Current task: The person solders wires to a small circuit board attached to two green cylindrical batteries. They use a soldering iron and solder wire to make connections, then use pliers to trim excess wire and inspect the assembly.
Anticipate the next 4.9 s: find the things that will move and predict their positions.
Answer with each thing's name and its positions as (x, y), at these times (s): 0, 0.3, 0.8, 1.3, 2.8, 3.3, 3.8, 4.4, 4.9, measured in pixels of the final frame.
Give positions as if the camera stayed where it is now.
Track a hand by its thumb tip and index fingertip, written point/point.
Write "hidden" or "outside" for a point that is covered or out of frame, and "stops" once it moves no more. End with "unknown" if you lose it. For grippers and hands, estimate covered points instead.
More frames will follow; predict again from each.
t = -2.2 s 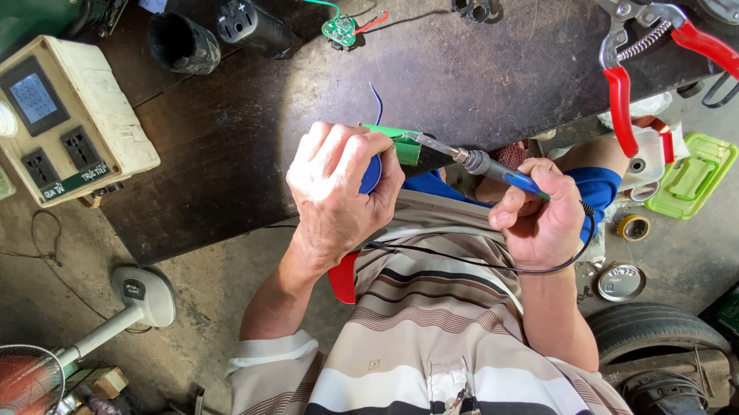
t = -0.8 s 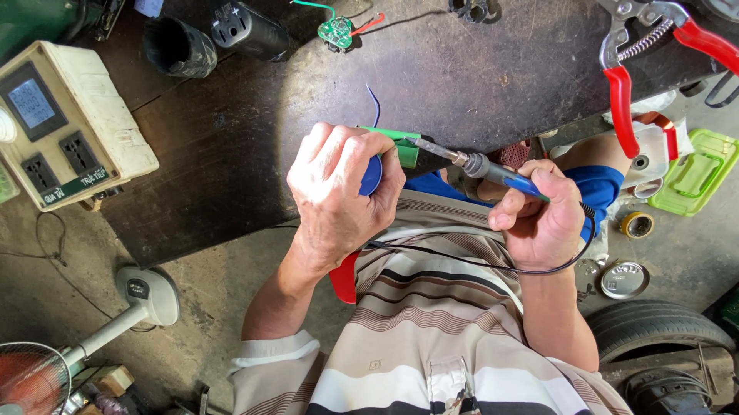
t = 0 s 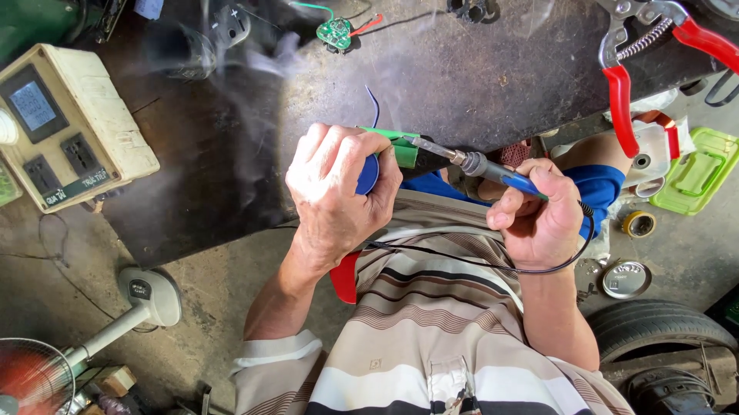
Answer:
soldering iron with blue and grey handle: (487, 169) (487, 169) (543, 158) outside (653, 199) (573, 173) (568, 158) (559, 184) (566, 193)
blue spool of solder wire: (366, 174) (366, 175) (279, 122) hidden (279, 131) stops
metal tweezers with blue end: hidden hidden hidden hidden (587, 230) (444, 275) (335, 196) (335, 167) (336, 166)
left hand: (374, 142)/(384, 149) (376, 144)/(385, 151) (301, 104)/(290, 86) (477, 53)/(478, 48) (532, 251)/(567, 236) (446, 294)/(466, 253) (358, 190)/(361, 176) (362, 163)/(362, 154) (362, 160)/(365, 150)
right hand: (536, 174)/(519, 177) (538, 175)/(522, 178) (617, 207)/(588, 198) (673, 260)/(693, 251) (585, 265)/(616, 246) (518, 242)/(578, 244) (592, 248)/(584, 211) (597, 245)/(595, 207) (612, 246)/(605, 213)

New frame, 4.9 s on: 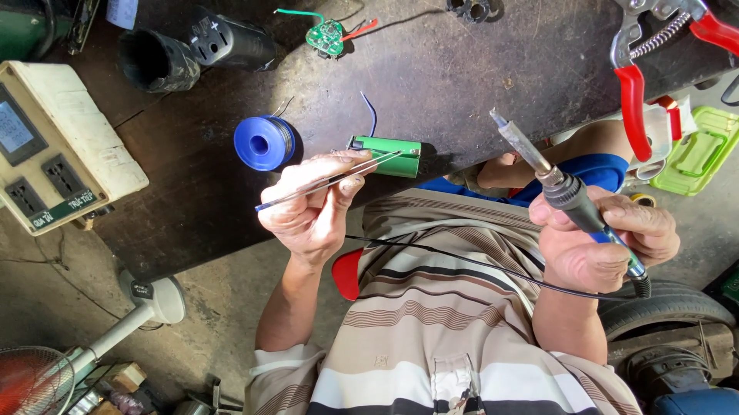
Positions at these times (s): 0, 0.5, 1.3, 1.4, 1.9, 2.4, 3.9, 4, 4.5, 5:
soldering iron with blue and grey handle: (570, 198) (565, 199) (527, 204) (527, 200) (518, 194) (514, 193) (514, 193) (514, 193) (514, 194) (538, 188)
metal tweezers with blue end: (328, 182) (326, 181) (401, 195) (397, 191) (397, 182) (397, 178) (391, 180) (395, 183) (399, 186) (400, 187)
left hand: (354, 175)/(357, 163) (354, 175)/(354, 165) (375, 165)/(413, 165) (368, 163)/(413, 160) (390, 157)/(412, 156) (398, 153)/(413, 152) (407, 159)/(410, 155) (401, 158)/(412, 155) (381, 158)/(415, 157) (373, 160)/(415, 157)
right hand: (619, 256)/(611, 219) (615, 260)/(605, 220) (527, 209)/(552, 207) (532, 211)/(551, 198) (523, 204)/(540, 187) (524, 205)/(538, 188) (520, 206)/(536, 189) (519, 204)/(535, 188) (522, 208)/(538, 190) (558, 204)/(566, 189)

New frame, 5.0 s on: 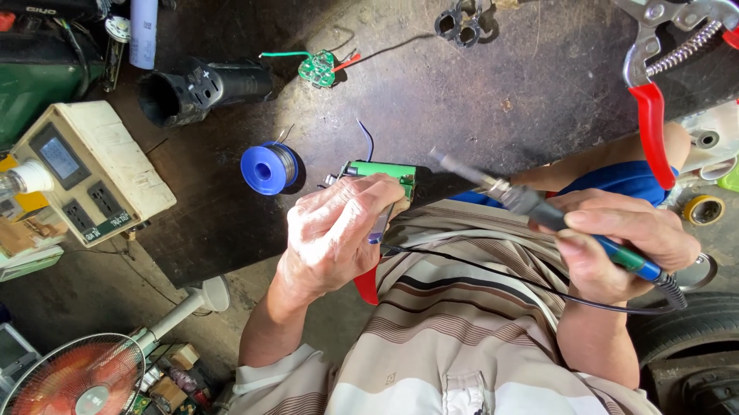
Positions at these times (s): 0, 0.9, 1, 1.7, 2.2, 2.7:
soldering iron with blue and grey handle: (545, 214) (543, 147) stops
right hand: (565, 234)/(577, 216) (527, 211)/(531, 184) stops

